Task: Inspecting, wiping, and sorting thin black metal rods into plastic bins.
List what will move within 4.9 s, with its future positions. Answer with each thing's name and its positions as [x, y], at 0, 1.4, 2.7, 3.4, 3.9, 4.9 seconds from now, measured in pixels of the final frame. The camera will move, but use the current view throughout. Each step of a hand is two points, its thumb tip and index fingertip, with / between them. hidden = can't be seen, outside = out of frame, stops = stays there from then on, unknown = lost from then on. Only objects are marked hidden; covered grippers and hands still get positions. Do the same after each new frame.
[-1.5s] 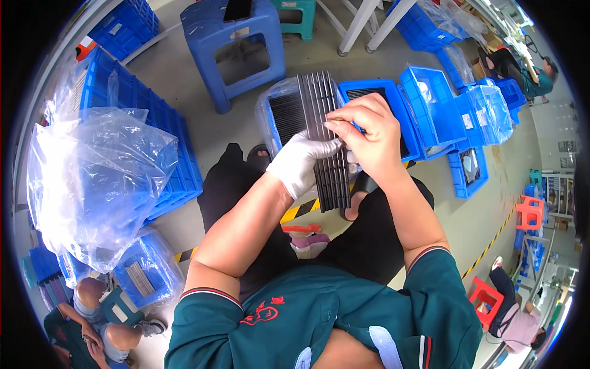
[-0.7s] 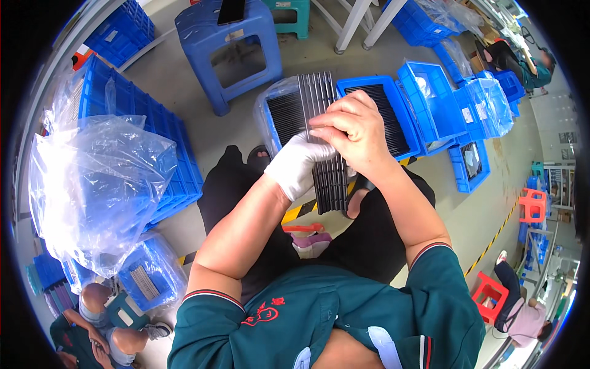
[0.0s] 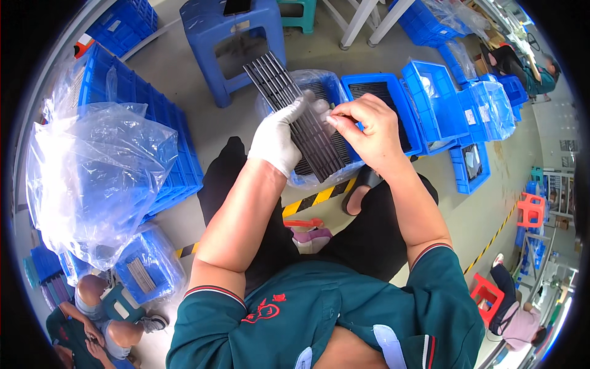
right hand: [333, 119]/[337, 114] [319, 123]/[324, 118] [313, 133]/[314, 126] [313, 131]/[315, 124] [314, 126]/[318, 118] [313, 128]/[316, 119]

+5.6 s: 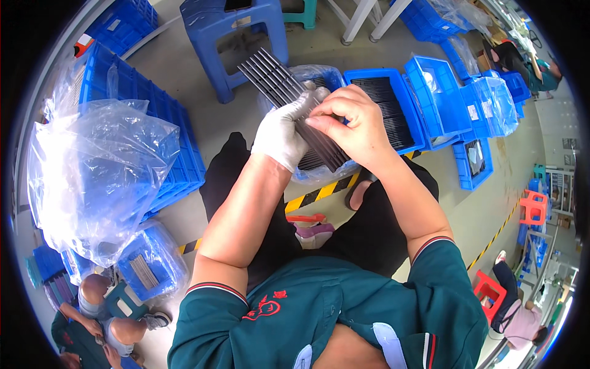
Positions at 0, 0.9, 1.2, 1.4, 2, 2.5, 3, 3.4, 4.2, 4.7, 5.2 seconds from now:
bundle of thin black rods: [293, 109] [292, 103] [294, 105] [298, 108] [336, 127] [370, 120] [368, 98] hidden hidden hidden hidden
small thin metal pick tool: hidden hidden hidden [339, 107] [393, 194] [437, 206] [451, 198] [452, 189] stops
left hand: [304, 93]/[312, 87] [305, 94]/[313, 86] [304, 93]/[310, 87] [300, 88]/[308, 83] [346, 117]/[349, 120] [378, 122]/[378, 125] [366, 108]/[364, 108] [369, 98]/[368, 94] stops
right hand: [315, 122]/[319, 114] [307, 128]/[313, 122] [313, 116]/[320, 109] [344, 103]/[349, 99] [393, 194]/[400, 190] [433, 212]/[441, 200] [451, 203]/[453, 196] [453, 193]/[455, 187] stops

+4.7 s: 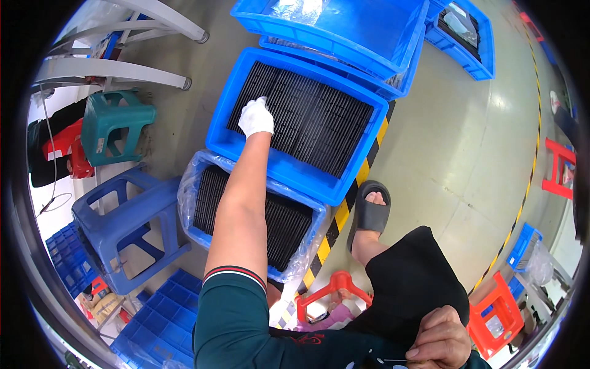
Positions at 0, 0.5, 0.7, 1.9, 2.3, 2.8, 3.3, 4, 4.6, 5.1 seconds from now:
bundle of thin black rods: hidden hidden hidden hidden hidden hidden hidden [256, 237] [216, 338] outside
small thin metal pick tool: [404, 361] [401, 365] outside outside outside outside outside outside hidden hidden
left hand: [265, 104]/[263, 98] [268, 107]/[264, 100] [282, 125]/[277, 116] [275, 230]/[261, 221] [274, 228]/[261, 219] [270, 227]/[260, 218] [260, 217]/[258, 214] [253, 232]/[252, 223] [184, 330]/[184, 334] outside
right hand: [403, 368]/[412, 355] outside/[407, 359] outside/[398, 365] outside outside outside outside outside [290, 368]/[284, 356] outside

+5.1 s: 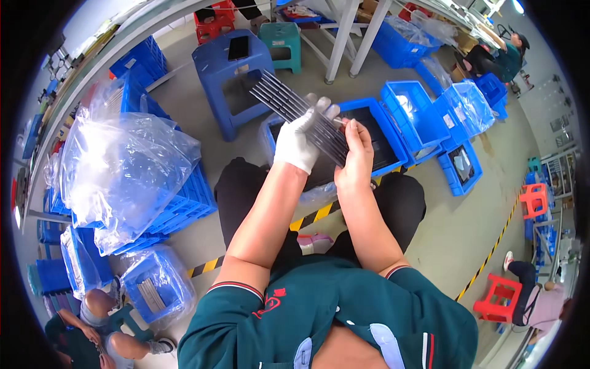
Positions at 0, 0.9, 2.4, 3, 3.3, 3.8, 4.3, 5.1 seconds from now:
bundle of thin black rods: [303, 117] [325, 134] [328, 145] [323, 141] [323, 141] [322, 142] [320, 141] [311, 136]
left hand: [309, 107]/[313, 97] [335, 132]/[344, 127] [340, 142]/[348, 138] [334, 141]/[341, 136] [334, 140]/[341, 135] [334, 141]/[341, 135] [332, 138]/[339, 133] [324, 134]/[327, 128]
right hand: [352, 123]/[347, 122] [340, 95]/[335, 93] [329, 100]/[326, 98] [322, 113]/[319, 108] [322, 113]/[319, 109] [322, 112]/[320, 107] [322, 109]/[321, 106] [332, 103]/[327, 103]

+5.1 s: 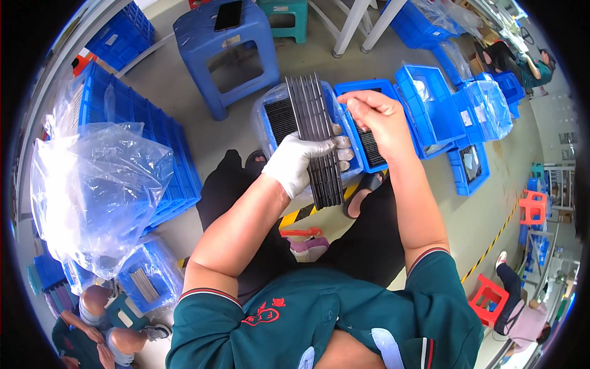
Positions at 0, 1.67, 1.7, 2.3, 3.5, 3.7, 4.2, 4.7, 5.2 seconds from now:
bundle of thin black rods: [316, 140] [312, 136] [313, 136] [312, 134] [313, 135] [310, 135] [303, 136] [310, 136] [312, 137]
small thin metal pick tool: hidden [324, 112] [325, 112] hidden [314, 123] [318, 119] hidden hidden hidden
left hand: [334, 140]/[338, 129] [329, 135]/[333, 125] [329, 135]/[334, 125] [327, 134]/[328, 125] [327, 137]/[328, 126] [325, 136]/[328, 125] [314, 143]/[321, 124] [317, 140]/[320, 121] [328, 136]/[333, 124]
right hand: [350, 101]/[342, 99] [328, 111]/[329, 105] [328, 111]/[329, 105] [322, 121]/[324, 115] [320, 123]/[322, 117] [323, 118]/[324, 111] [313, 121]/[317, 115] [317, 123]/[322, 117] [326, 118]/[327, 111]

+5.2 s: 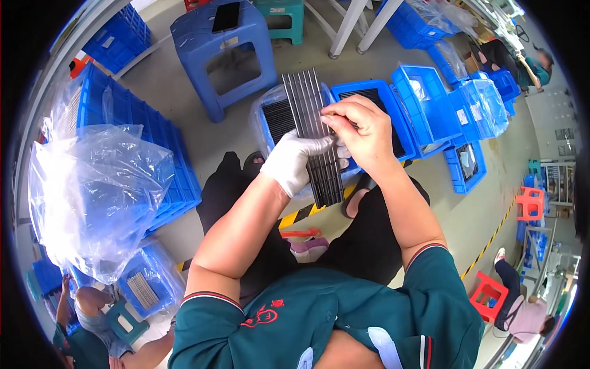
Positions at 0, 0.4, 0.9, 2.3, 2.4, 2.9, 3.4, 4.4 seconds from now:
bundle of thin black rods: [313, 137] [314, 137] [316, 137] [320, 138] [319, 138] [320, 139] [321, 139] [293, 126]
left hand: [330, 136]/[334, 125] [329, 137]/[332, 126] [330, 137]/[334, 125] [330, 141]/[334, 130] [330, 142]/[335, 131] [332, 140]/[336, 127] [335, 143]/[340, 130] [295, 106]/[308, 105]
right hand: [328, 119]/[328, 111] [326, 124]/[326, 118] [324, 121]/[327, 115] [319, 129]/[322, 121] [319, 129]/[322, 122] [320, 124]/[323, 117] [322, 128]/[324, 120] [328, 127]/[333, 122]

